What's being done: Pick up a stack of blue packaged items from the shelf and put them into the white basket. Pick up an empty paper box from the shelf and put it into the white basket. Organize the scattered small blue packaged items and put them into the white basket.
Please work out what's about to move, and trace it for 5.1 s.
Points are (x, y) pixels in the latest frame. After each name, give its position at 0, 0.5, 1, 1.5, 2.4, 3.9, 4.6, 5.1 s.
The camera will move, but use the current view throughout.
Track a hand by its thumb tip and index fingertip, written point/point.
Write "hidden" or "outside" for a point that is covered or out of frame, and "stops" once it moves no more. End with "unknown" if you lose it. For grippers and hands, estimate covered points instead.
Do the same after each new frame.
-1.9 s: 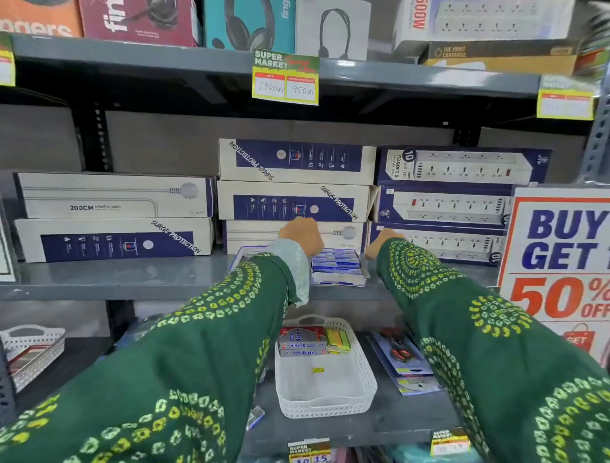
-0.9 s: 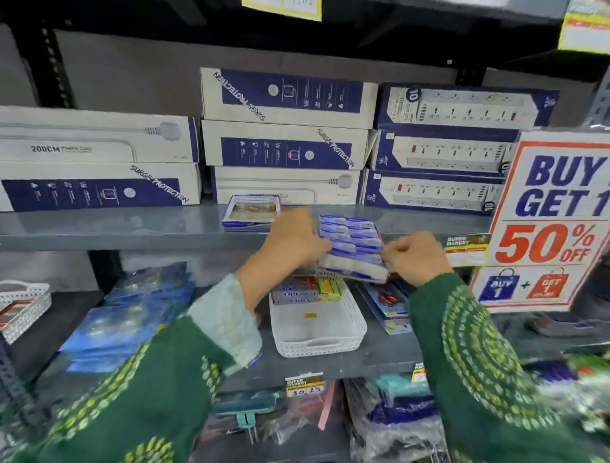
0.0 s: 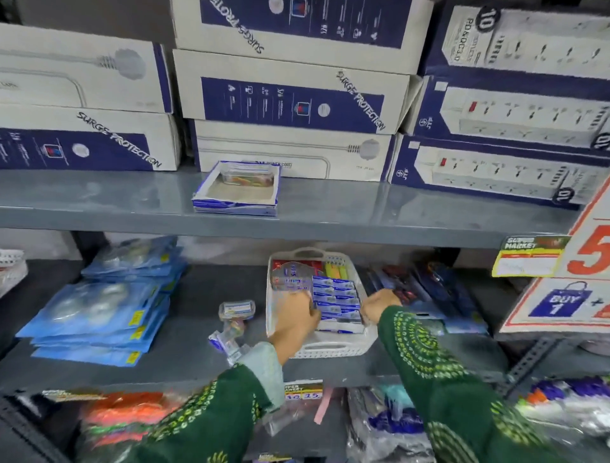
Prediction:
stack of blue and white packs: (336, 305) (338, 317) stops
shallow blue-edged paper box: (238, 188) (238, 188) (238, 188) (237, 188) (297, 320) (290, 310) stops
small blue and grey pack: (237, 356) (237, 356) (237, 356) (237, 356) (237, 356) (237, 356) (245, 338) (326, 301)
small blue and grey pack: (229, 345) (229, 345) (229, 345) (229, 345) (229, 345) (229, 345) (222, 335) (238, 319)
left hand: (312, 312)/(313, 321) (322, 324)/(325, 334) (278, 251)/(291, 246) (183, 188)/(189, 199) (246, 337)/(242, 343) (210, 331)/(224, 320) (215, 335)/(223, 327) (232, 323)/(238, 312)
right hand: (366, 305)/(366, 306) (363, 318)/(362, 308) (331, 260)/(326, 259) (265, 195)/(282, 196) (343, 341)/(343, 344) (260, 324)/(254, 322) (255, 338)/(251, 327) (331, 315)/(332, 306)

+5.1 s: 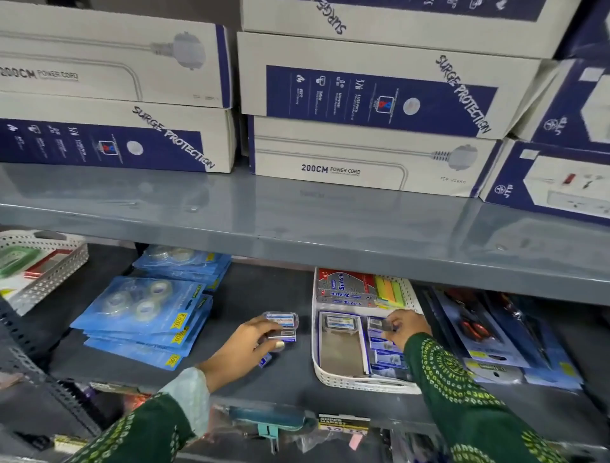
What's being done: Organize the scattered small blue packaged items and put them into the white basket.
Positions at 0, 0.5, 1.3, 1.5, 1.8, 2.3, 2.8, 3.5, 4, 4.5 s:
small blue and grey pack: (379, 326) (413, 363) (405, 360) (405, 361) (405, 361) hidden hidden hidden hidden hidden
small blue and grey pack: (282, 335) (369, 350) (386, 358) (387, 359) (388, 359) hidden hidden hidden hidden hidden
small blue and white pack: (266, 359) (266, 359) (266, 359) (266, 359) (266, 359) (266, 359) (270, 351) (277, 340) (395, 361) (404, 370)
left hand: (276, 340)/(282, 327) (363, 356)/(367, 343) (373, 371)/(375, 361) (374, 369)/(376, 363) (377, 369)/(377, 362) (376, 365)/(377, 363) (303, 319)/(306, 319) (288, 349)/(281, 331) (409, 368)/(392, 352) (391, 370)/(397, 358)
right hand: (385, 343)/(386, 333) (430, 358)/(428, 349) (422, 364)/(413, 362) (420, 365)/(413, 362) (419, 369)/(412, 362) (391, 370)/(387, 367) (389, 381)/(389, 377) (416, 342)/(420, 355) (419, 361)/(417, 357) (444, 361)/(426, 351)

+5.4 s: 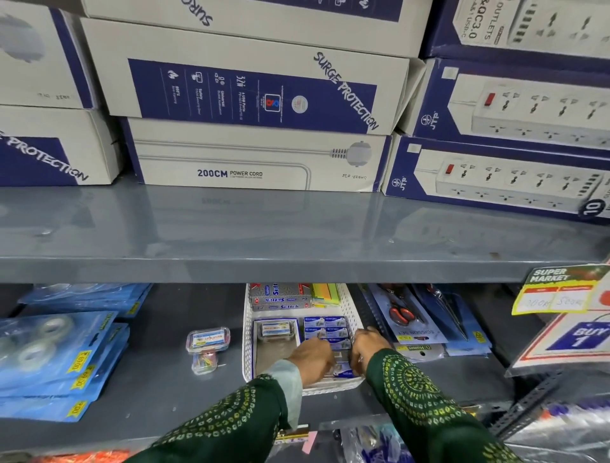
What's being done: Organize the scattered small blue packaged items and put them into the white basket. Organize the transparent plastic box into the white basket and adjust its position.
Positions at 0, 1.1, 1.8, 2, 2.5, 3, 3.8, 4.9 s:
clear plastic box with blue label: (208, 340) (209, 338) (311, 357) (300, 365) (298, 366) (297, 366) (297, 367) (277, 369)
clear plastic box of colourful clips: (205, 362) (203, 358) (263, 333) (271, 344) (272, 344) (267, 345) (275, 348) (275, 350)
left hand: (325, 361)/(327, 364) (223, 358)/(197, 354) (255, 350)/(264, 323) (264, 358)/(263, 337) (273, 317)/(263, 325) (264, 356)/(255, 337) (268, 359)/(265, 334) (260, 345)/(267, 338)
right hand: (358, 368)/(355, 354) (219, 351)/(217, 327) (324, 372)/(319, 351) (314, 372)/(308, 356) (318, 364)/(312, 364) (321, 372)/(317, 373) (305, 372)/(299, 356) (287, 373)/(279, 374)

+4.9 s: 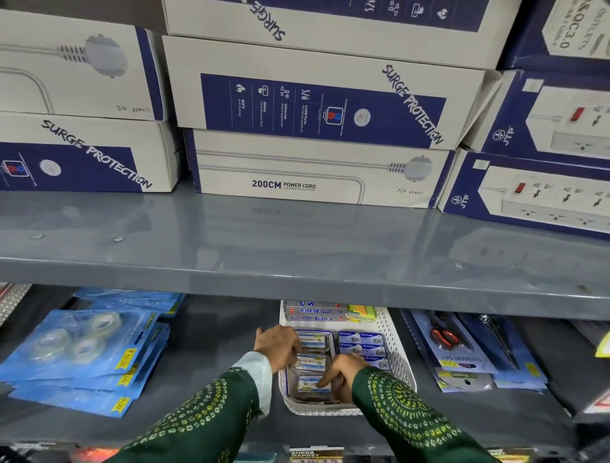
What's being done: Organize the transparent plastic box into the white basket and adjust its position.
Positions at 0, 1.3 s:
left hand: (295, 357)/(302, 350) (308, 363)/(311, 334)
right hand: (323, 390)/(316, 391) (356, 360)/(350, 339)

